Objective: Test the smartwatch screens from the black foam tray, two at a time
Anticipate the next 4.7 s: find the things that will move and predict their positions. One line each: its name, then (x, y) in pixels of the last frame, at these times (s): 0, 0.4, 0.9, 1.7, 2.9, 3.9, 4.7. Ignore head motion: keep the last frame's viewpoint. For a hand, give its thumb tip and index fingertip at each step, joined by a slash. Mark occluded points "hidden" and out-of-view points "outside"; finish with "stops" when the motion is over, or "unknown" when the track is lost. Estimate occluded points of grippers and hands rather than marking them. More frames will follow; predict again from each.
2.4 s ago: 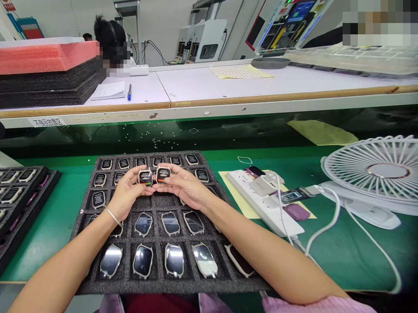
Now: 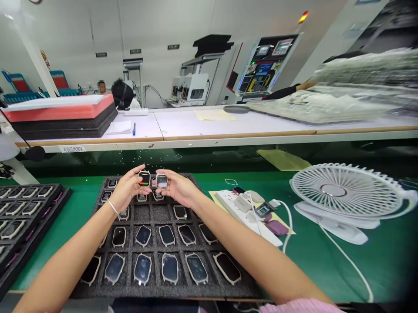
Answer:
silver square smartwatch: (144, 178) (143, 119) (134, 89) (141, 186) (145, 194) (140, 189) (143, 200)
silver square smartwatch: (161, 181) (172, 112) (175, 79) (155, 187) (157, 193) (162, 186) (159, 195)
left hand: (144, 177)/(146, 166) (139, 112)/(145, 107) (143, 102)/(134, 71) (147, 193)/(144, 174) (148, 197)/(147, 188) (137, 187)/(138, 179) (147, 211)/(145, 196)
right hand: (163, 172)/(157, 171) (175, 97)/(164, 99) (173, 94)/(165, 66) (158, 196)/(150, 177) (157, 198)/(153, 188) (165, 181)/(161, 178) (160, 207)/(154, 188)

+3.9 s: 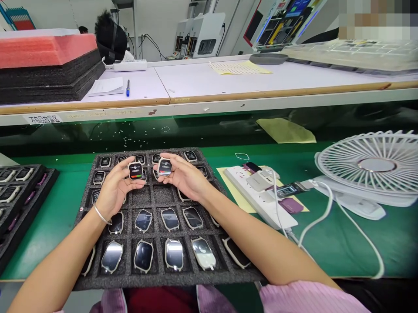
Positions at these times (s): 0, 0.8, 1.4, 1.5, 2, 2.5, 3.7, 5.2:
silver square smartwatch: (136, 171) (141, 183) (141, 191) (141, 192) (142, 198) stops
silver square smartwatch: (165, 167) (160, 177) (161, 197) stops
silver square smartwatch: (185, 194) (185, 194) (185, 194) (185, 194) (191, 193) (132, 166) (136, 179) (137, 180)
silver square smartwatch: (212, 194) (212, 194) (212, 194) (212, 194) (206, 190) (162, 172) (153, 180) (155, 184)
left hand: (132, 169)/(133, 158) (146, 195)/(143, 178) (159, 193)/(157, 183) (172, 191)/(169, 186) (188, 196)/(186, 189) (147, 168)/(139, 162) (141, 184)/(142, 171) (144, 185)/(144, 173)
right hand: (167, 159)/(161, 156) (160, 190)/(153, 168) (182, 180)/(179, 175) (195, 176)/(199, 179) (204, 190)/(203, 185) (161, 162)/(154, 160) (159, 184)/(149, 172) (161, 190)/(151, 177)

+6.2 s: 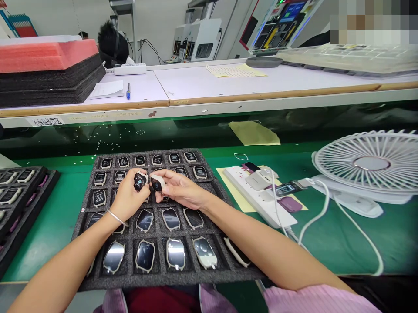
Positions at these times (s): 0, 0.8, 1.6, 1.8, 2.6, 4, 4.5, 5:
silver square smartwatch: (156, 183) (157, 176) (162, 176) (162, 177) (163, 177) (164, 178) (163, 176) (159, 184)
right hand: (163, 190)/(152, 178) (160, 174)/(152, 167) (161, 178)/(158, 168) (160, 181)/(158, 170) (160, 184)/(159, 171) (162, 181)/(159, 171) (163, 182)/(158, 168) (161, 201)/(152, 174)

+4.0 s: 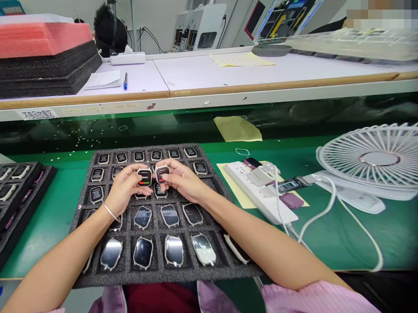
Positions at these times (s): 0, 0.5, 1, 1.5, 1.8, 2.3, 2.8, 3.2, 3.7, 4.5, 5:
silver square smartwatch: (144, 177) (143, 174) (139, 170) (126, 159) (133, 152) (136, 163) stops
silver square smartwatch: (162, 174) (161, 172) (157, 181) hidden (171, 140) (163, 160) (162, 164) stops
right hand: (160, 177)/(157, 167) (161, 178)/(156, 163) (159, 199)/(149, 170) unknown

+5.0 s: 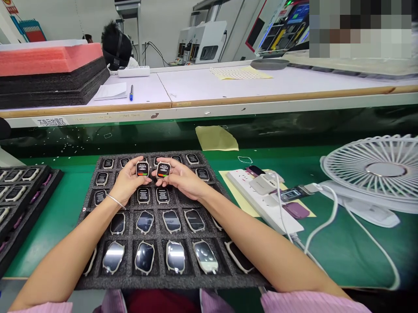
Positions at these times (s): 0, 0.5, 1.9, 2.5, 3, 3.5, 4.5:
silver square smartwatch: (142, 170) (143, 170) (149, 172) (149, 172) (146, 168) (140, 147) outside
silver square smartwatch: (163, 170) (164, 168) (165, 171) (163, 172) (162, 168) (163, 145) hidden
left hand: (150, 179)/(143, 158) (148, 178)/(144, 158) (151, 175)/(151, 162) (147, 177)/(149, 161) (146, 172)/(146, 155) (140, 152)/(142, 131) outside
right hand: (163, 179)/(157, 161) (166, 174)/(159, 160) (161, 178)/(160, 166) (159, 175)/(158, 165) (159, 175)/(158, 160) (164, 137)/(157, 133) unknown

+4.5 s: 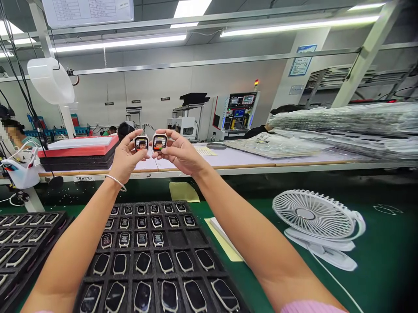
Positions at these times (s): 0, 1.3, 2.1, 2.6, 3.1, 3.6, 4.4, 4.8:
silver square smartwatch: (141, 143) (146, 213) (145, 215) (155, 245) (143, 208) (141, 207) (146, 211) (148, 210)
silver square smartwatch: (159, 143) (158, 212) (157, 213) (159, 225) (157, 213) (155, 205) (161, 210) (162, 207)
left hand: (149, 150)/(143, 131) (151, 218)/(148, 204) (149, 216)/(147, 206) (148, 281)/(161, 230) (150, 223)/(146, 192) (148, 213)/(142, 200) (145, 208)/(146, 204) (154, 217)/(150, 204)
right hand: (161, 151)/(157, 133) (158, 217)/(155, 206) (158, 218)/(155, 206) (158, 234)/(152, 214) unknown

